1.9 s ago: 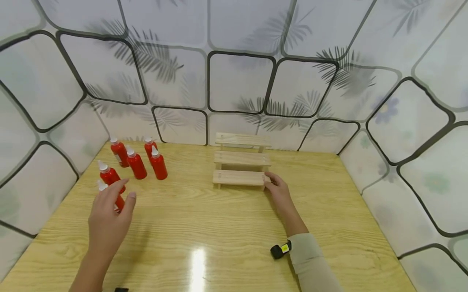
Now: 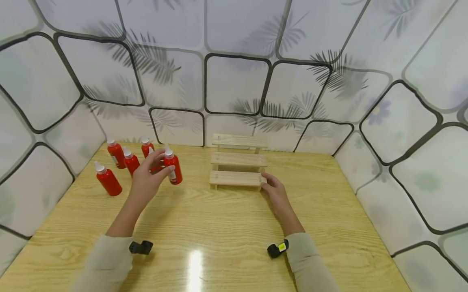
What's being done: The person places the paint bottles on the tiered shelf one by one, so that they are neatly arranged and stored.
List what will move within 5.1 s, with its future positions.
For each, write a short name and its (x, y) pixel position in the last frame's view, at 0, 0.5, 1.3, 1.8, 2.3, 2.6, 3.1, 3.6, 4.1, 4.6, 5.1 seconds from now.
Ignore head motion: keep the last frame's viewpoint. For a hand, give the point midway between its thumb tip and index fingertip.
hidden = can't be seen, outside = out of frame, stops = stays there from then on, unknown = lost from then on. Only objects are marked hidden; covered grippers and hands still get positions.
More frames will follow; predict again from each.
red paint bottle: (173, 167) (209, 133) (224, 126) stops
red paint bottle: (155, 164) (155, 164) (155, 164) (155, 164) (155, 164) (155, 164) (156, 165) (156, 165) (163, 166) (195, 159) (228, 145)
left hand: (171, 157) (208, 123) (226, 115) (209, 125) (176, 149) (156, 157) (153, 155) (154, 156) (162, 156) (194, 150) (229, 134)

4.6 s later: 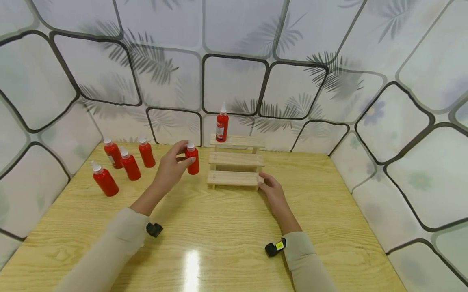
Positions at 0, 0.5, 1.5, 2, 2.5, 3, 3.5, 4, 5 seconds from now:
red paint bottle: (192, 159) (226, 144) (243, 130) stops
left hand: (192, 150) (227, 134) (246, 117) (247, 115) (243, 109) (218, 126) (173, 151) (110, 162) (102, 169)

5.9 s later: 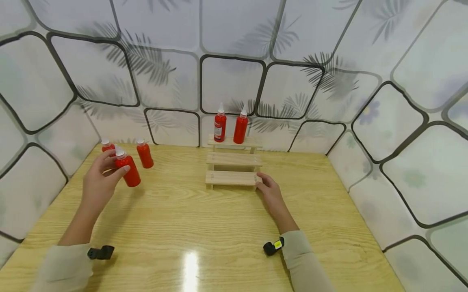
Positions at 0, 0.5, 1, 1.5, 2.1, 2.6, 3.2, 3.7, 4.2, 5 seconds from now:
red paint bottle: (128, 170) (167, 160) (200, 151) (215, 146) (218, 144) stops
left hand: (124, 158) (166, 149) (199, 140) (216, 136) (219, 135) (196, 140) (148, 149) (126, 150) (121, 154) (126, 155)

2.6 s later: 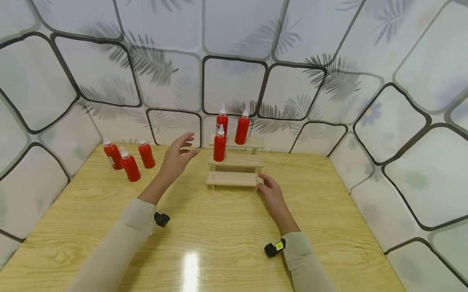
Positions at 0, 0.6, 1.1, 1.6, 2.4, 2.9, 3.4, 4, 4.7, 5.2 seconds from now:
red paint bottle: (130, 166) (130, 166) (130, 166) (130, 167) (131, 168) (155, 164) (192, 162) (230, 157) (244, 149) (244, 147)
left hand: (197, 141) (150, 150) (128, 150) (123, 154) (128, 155) (153, 153) (192, 151) (232, 146) (246, 141) (246, 138)

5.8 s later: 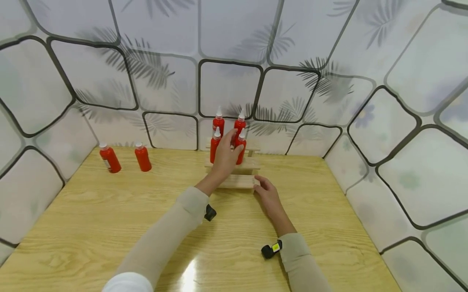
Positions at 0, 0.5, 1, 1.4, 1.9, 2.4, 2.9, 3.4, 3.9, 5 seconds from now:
red paint bottle: (143, 157) (143, 157) (143, 157) (143, 157) (143, 159) (143, 158) (145, 160) (161, 162) (192, 166) (214, 167)
left hand: (240, 137) (225, 144) (177, 149) (145, 146) (141, 144) (139, 148) (141, 147) (160, 150) (192, 155) (216, 160)

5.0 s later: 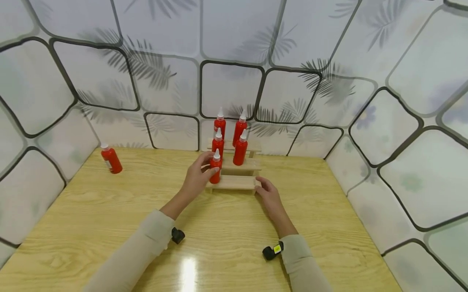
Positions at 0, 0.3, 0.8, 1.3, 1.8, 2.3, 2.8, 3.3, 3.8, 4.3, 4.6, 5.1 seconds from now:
red paint bottle: (111, 159) (111, 159) (111, 159) (111, 159) (111, 159) (113, 160) (112, 158) (123, 161) (154, 169) (196, 183) (216, 187) (237, 180)
left hand: (217, 160) (217, 160) (190, 156) (144, 148) (108, 143) (105, 144) (108, 148) (119, 149) (153, 159) (195, 175) (219, 180) (240, 171)

